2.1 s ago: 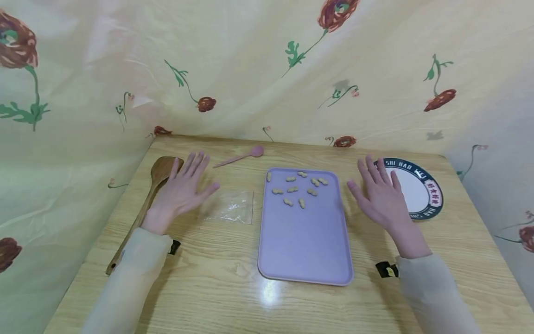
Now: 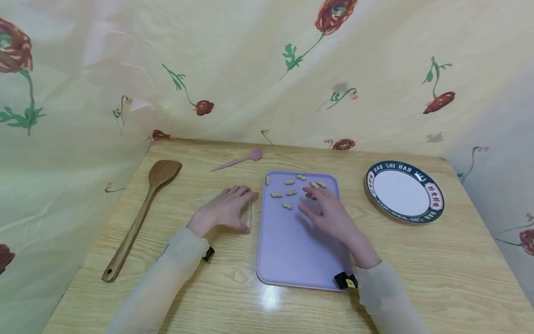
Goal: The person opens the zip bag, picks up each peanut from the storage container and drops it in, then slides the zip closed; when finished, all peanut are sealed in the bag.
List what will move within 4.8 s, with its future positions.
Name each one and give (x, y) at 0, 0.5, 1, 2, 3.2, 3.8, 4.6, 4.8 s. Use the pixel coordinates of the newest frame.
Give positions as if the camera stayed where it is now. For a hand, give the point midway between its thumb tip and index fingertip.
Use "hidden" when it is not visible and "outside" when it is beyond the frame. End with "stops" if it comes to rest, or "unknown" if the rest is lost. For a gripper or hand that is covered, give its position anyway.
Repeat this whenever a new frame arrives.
clear plastic zip bag: (234, 213) (236, 211) (245, 207) (271, 208) (262, 207) (260, 208) (255, 208) (254, 210)
left hand: (263, 213) (263, 213) (273, 208) (301, 210) (289, 204) (285, 205) (286, 211) (286, 213)
right hand: (309, 198) (309, 199) (307, 199) (295, 205) (290, 209) stops

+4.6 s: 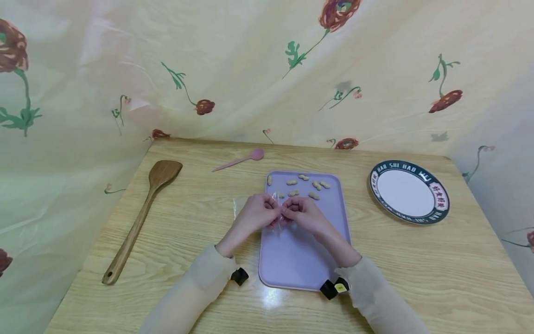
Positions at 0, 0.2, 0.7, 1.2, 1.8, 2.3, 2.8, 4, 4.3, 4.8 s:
clear plastic zip bag: (258, 211) (257, 213) (258, 210) (258, 213) (268, 213) stops
left hand: (288, 212) (289, 215) (285, 215) (284, 213) (276, 212) (271, 209) (268, 211) (289, 213) stops

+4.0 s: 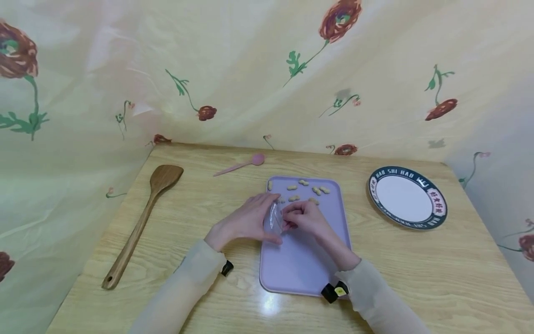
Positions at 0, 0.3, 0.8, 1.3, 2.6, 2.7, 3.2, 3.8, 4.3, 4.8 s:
clear plastic zip bag: (270, 219) (270, 219) (267, 219) (267, 217) (257, 214) (257, 214) (255, 215) stops
peanut in shell: (325, 190) (325, 190) (325, 190) (325, 190) (325, 190) (325, 190) (325, 190) (308, 193) (280, 208) (261, 220)
left hand: (290, 217) (290, 217) (286, 217) (285, 215) (274, 213) (273, 213) (271, 216) stops
right hand: (292, 214) (291, 215) (287, 218) (283, 226) (333, 188) (337, 189) (337, 192) (319, 197) (292, 213) (273, 222)

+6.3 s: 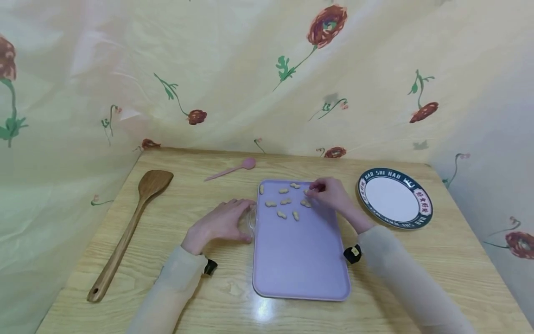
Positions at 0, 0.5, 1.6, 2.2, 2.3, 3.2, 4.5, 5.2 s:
peanut in shell: (307, 193) (307, 193) (283, 200) (257, 215) (254, 217) hidden hidden hidden
right hand: (317, 191) (318, 195) (295, 203) (270, 218) (266, 219) (258, 224) (314, 200) (317, 205)

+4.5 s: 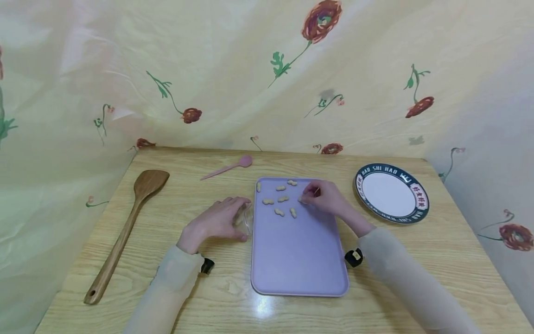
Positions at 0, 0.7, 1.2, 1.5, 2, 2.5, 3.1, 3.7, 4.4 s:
peanut in shell: (302, 200) (303, 201) (298, 199) (287, 203) (267, 208) (249, 219) hidden hidden hidden
right hand: (312, 197) (315, 203) (311, 201) (302, 202) (281, 210) (261, 220) (256, 223) (265, 215) (297, 206)

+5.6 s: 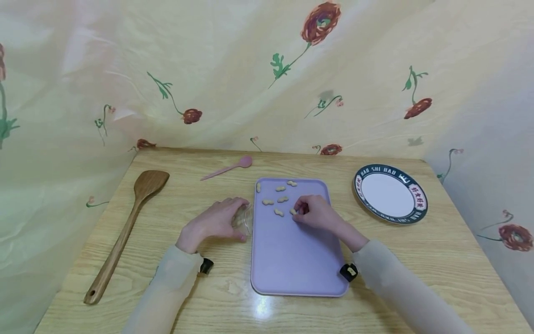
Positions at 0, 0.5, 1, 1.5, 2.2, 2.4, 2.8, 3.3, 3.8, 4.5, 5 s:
peanut in shell: (294, 212) (283, 206) (264, 211) (248, 220) hidden hidden hidden hidden hidden hidden hidden
right hand: (303, 215) (294, 210) (273, 212) (258, 221) (255, 224) (255, 223) (264, 217) (288, 199) (294, 199) stops

